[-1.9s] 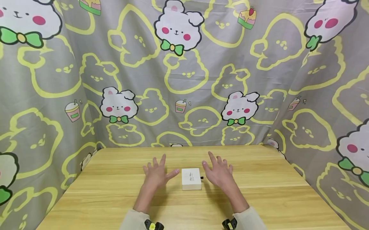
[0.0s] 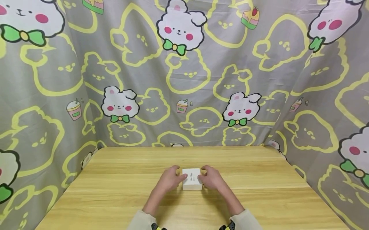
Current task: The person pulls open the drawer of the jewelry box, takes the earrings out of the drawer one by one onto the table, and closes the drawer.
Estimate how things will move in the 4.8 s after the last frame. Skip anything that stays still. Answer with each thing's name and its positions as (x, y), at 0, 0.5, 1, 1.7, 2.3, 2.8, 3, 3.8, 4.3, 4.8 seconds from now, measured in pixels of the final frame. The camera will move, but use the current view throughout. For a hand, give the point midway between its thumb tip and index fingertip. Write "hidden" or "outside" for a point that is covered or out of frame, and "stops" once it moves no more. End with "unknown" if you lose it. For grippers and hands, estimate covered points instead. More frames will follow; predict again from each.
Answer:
left hand: (183, 173) (184, 176) (184, 177) (185, 175) (193, 177) stops

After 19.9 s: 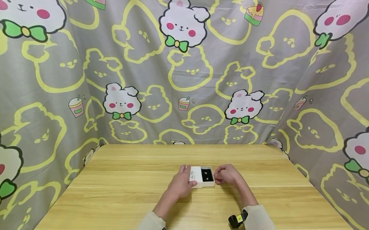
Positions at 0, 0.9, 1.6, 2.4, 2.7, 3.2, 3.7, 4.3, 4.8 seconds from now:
right hand: (216, 179) (216, 179) (215, 177) (214, 175) (215, 173) (216, 168) (214, 167) (212, 169) (210, 171)

